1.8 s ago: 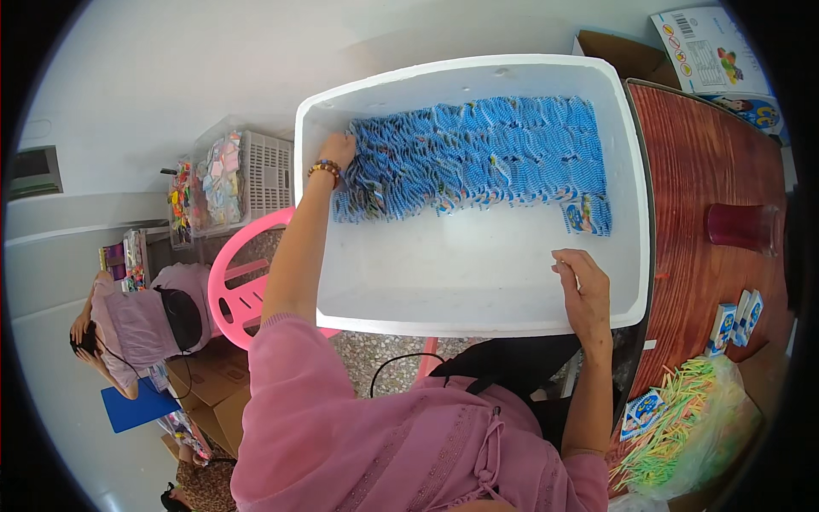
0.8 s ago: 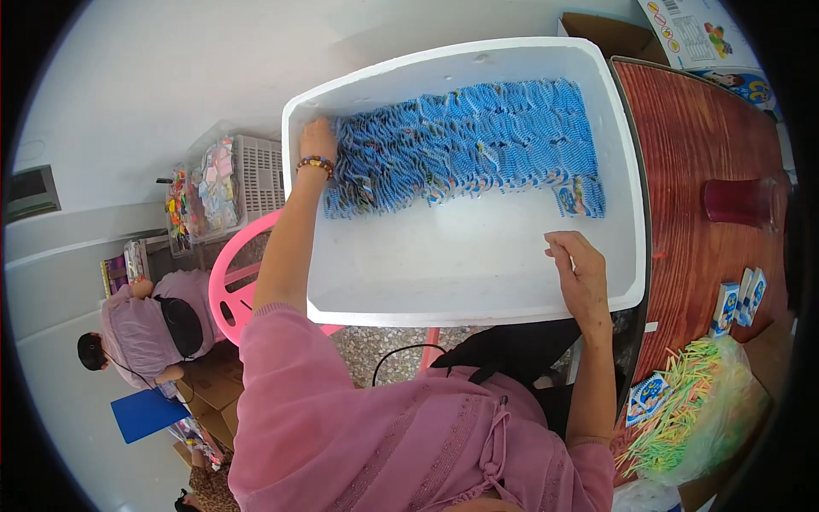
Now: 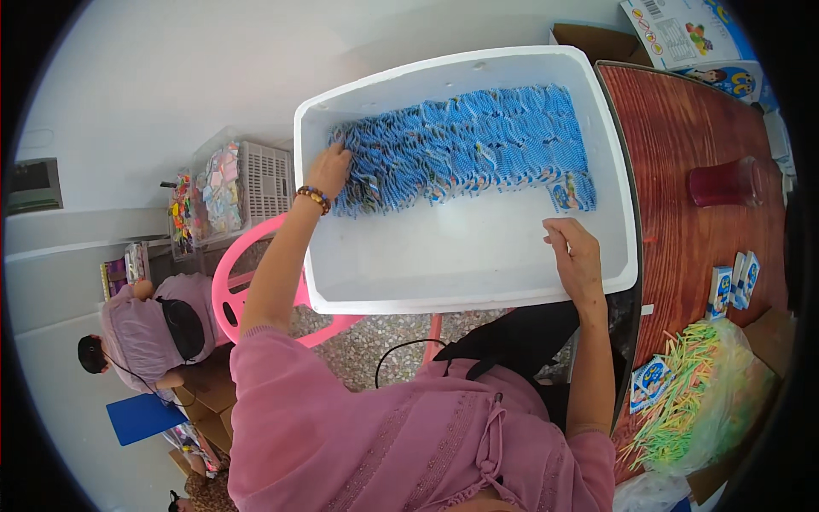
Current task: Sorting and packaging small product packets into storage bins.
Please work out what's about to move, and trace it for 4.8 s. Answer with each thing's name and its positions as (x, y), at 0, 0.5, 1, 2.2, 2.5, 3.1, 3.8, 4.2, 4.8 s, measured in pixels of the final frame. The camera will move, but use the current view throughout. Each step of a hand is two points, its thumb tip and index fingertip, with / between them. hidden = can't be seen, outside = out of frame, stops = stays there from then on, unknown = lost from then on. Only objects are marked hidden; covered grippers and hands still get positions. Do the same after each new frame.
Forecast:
blue and white candy packet: (650, 381) (650, 381) (650, 381) (650, 381) (650, 381) (655, 369) (659, 364) (648, 429) (665, 392)
left hand: (342, 167)/(345, 159) (332, 168)/(337, 165) (487, 226)/(496, 217) (547, 306)/(550, 299) (637, 357)/(645, 345) (646, 352)/(657, 336) (655, 334)/(653, 330) (651, 411)/(656, 405) (663, 372)/(656, 363)
right hand: (554, 231)/(550, 224) (545, 229)/(541, 220) (511, 308)/(509, 295) (564, 366)/(568, 359) (563, 400)/(565, 390) (613, 416)/(618, 403) (632, 443)/(634, 443) (642, 435)/(643, 432) (665, 405)/(666, 402)

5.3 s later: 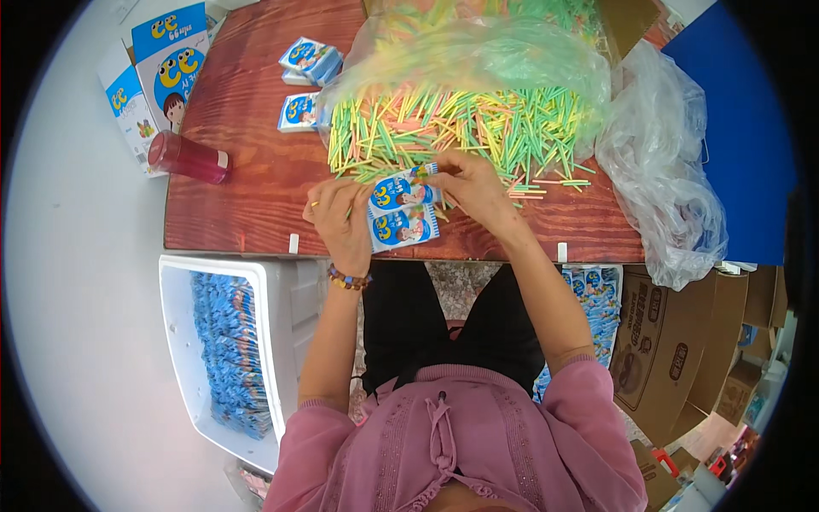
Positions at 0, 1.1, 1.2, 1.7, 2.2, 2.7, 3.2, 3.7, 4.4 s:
blue and white candy packet: (403, 189) (424, 224) (424, 223) (422, 225) (419, 231) (422, 230) (353, 229) stops
left hand: (369, 192)/(368, 188) (394, 220)/(398, 207) (397, 221)/(401, 208) (409, 232)/(407, 218) (382, 221)/(391, 217) (388, 220)/(400, 215) (325, 232)/(342, 228) (341, 232)/(352, 228) (343, 232)/(353, 225)
right hand: (431, 178)/(436, 166) (449, 226)/(445, 215) (448, 226)/(445, 217) (448, 225)/(446, 222) (481, 216)/(475, 199) (431, 255)/(415, 231) (440, 156)/(440, 149) (423, 126)/(423, 119) (422, 131)/(416, 115)

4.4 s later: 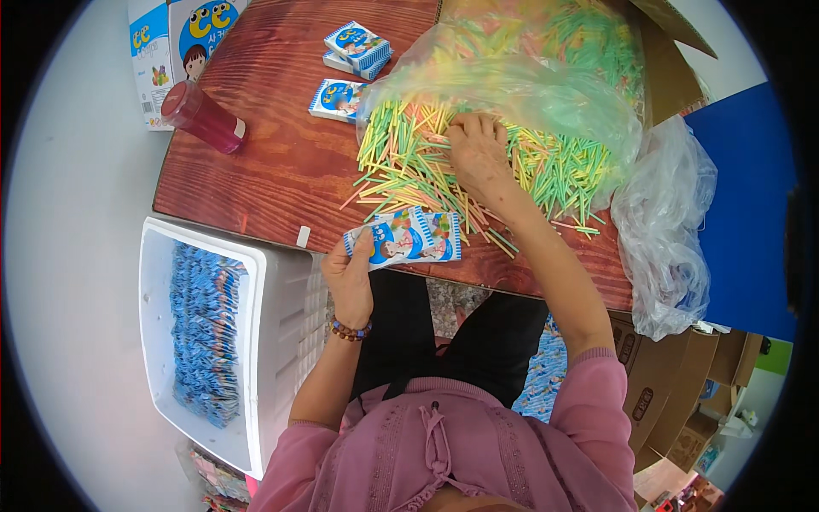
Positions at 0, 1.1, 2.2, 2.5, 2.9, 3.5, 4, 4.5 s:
blue and white candy packet: (389, 239) (441, 196) (441, 187) (439, 172) (462, 158) (407, 158) (333, 116) (329, 121)
blue and white candy packet: (435, 237) (435, 237) (435, 237) (435, 237) (435, 237) (435, 237) (435, 237) (416, 233)
bunch of colorful candy sticks: (476, 123) (527, 163) hidden hidden hidden hidden hidden hidden
left hand: (363, 234)/(373, 229) (405, 191)/(427, 192) (410, 184)/(430, 174) (403, 178)/(428, 158) (390, 181)/(428, 160) (410, 164)/(412, 154) (331, 119)/(315, 118) (394, 232)/(380, 207)
right hand: (458, 147)/(457, 131) (531, 152)/(511, 136) (482, 157)/(455, 125) (486, 177)/(478, 164) (492, 158)/(482, 155) (465, 144)/(457, 163) (498, 188)/(515, 190) (440, 228)/(443, 203)

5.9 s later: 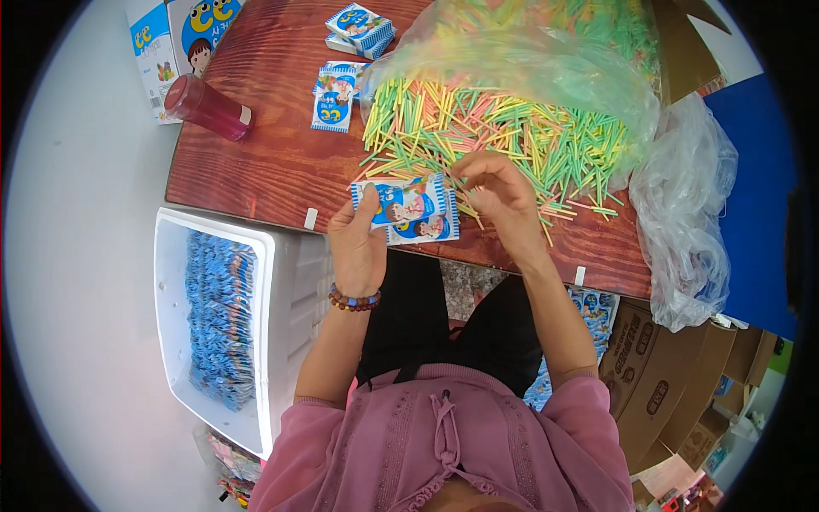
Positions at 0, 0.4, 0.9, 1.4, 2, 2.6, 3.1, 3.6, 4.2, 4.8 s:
blue and white candy packet: (398, 201) (408, 211) (381, 211) (372, 210) (371, 209) (370, 207) (369, 205) (453, 175) (471, 175) (465, 171)
bunch of colorful candy sticks: hidden hidden hidden hidden (464, 118) (508, 142) (501, 158) (557, 144) (569, 144) (561, 155)
left hand: (369, 189)/(380, 184) (374, 197)/(389, 192) (347, 205)/(364, 202) (340, 206)/(356, 203) (340, 204)/(357, 200) (339, 204)/(354, 200) (334, 199)/(349, 197) (415, 163)/(430, 168) (432, 163)/(451, 171) (429, 164)/(449, 168)
right hand: (468, 194)/(467, 185) (426, 234)/(416, 213) (456, 156)/(454, 135) (454, 149)/(459, 136) (470, 137)/(467, 122) (491, 146)/(492, 135) (485, 160)/(487, 156) (568, 120)/(562, 118) (584, 123)/(574, 119) (574, 136)/(566, 133)

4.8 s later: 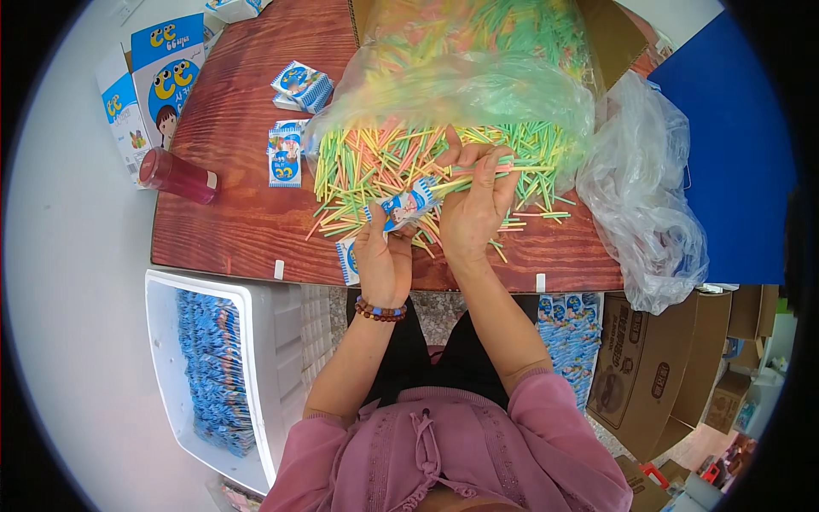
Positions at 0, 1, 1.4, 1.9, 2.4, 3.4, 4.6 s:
blue and white candy packet: (402, 207) (405, 208) (395, 199) (386, 189) (391, 202) (388, 196) (401, 195)
bunch of colorful candy sticks: (484, 174) (468, 181) hidden hidden hidden hidden hidden
left hand: (372, 205)/(391, 206) (376, 210)/(388, 202) (370, 203)/(381, 191) (364, 198)/(387, 178) (368, 204)/(393, 185) (372, 198)/(388, 178) (387, 202)/(395, 183)
right hand: (493, 154)/(485, 153) (476, 170)/(458, 153) (455, 164)/(425, 145) (423, 161)/(397, 142) (424, 161)/(408, 132) (427, 179)/(407, 150) (419, 191)/(415, 183)

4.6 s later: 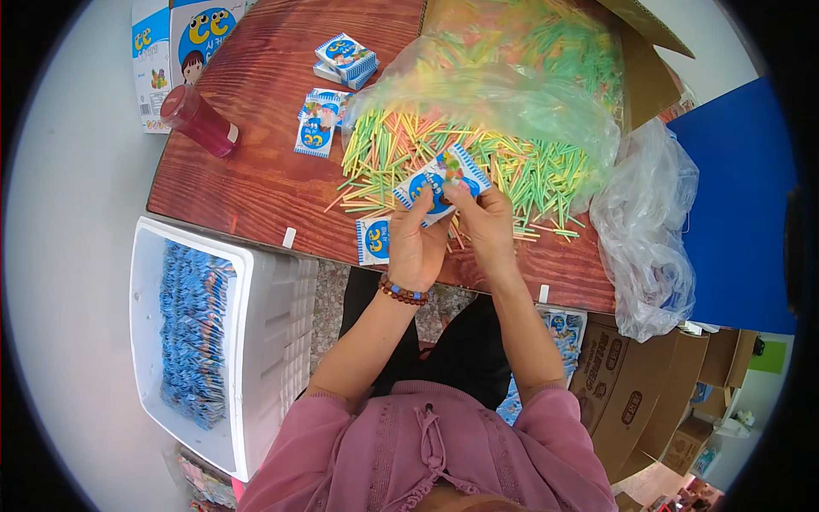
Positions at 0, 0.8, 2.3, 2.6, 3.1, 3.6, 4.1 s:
blue and white candy packet: (442, 184) (316, 151) (317, 134) stops
blue and white candy packet: (384, 241) (384, 241) (386, 214) (385, 232) (371, 239) (386, 244) (375, 243)
left hand: (421, 190)/(429, 173) (314, 157)/(315, 154) (377, 211)/(372, 194) (370, 227)/(374, 219) (342, 231)/(354, 228) (360, 231)/(372, 228) (351, 231)/(361, 228)
right hand: (453, 186)/(448, 177) (430, 181)/(429, 185) (423, 202)/(421, 200) (413, 224)/(418, 233) (428, 234)/(428, 226) (425, 266)/(423, 256) (460, 214)/(481, 185)

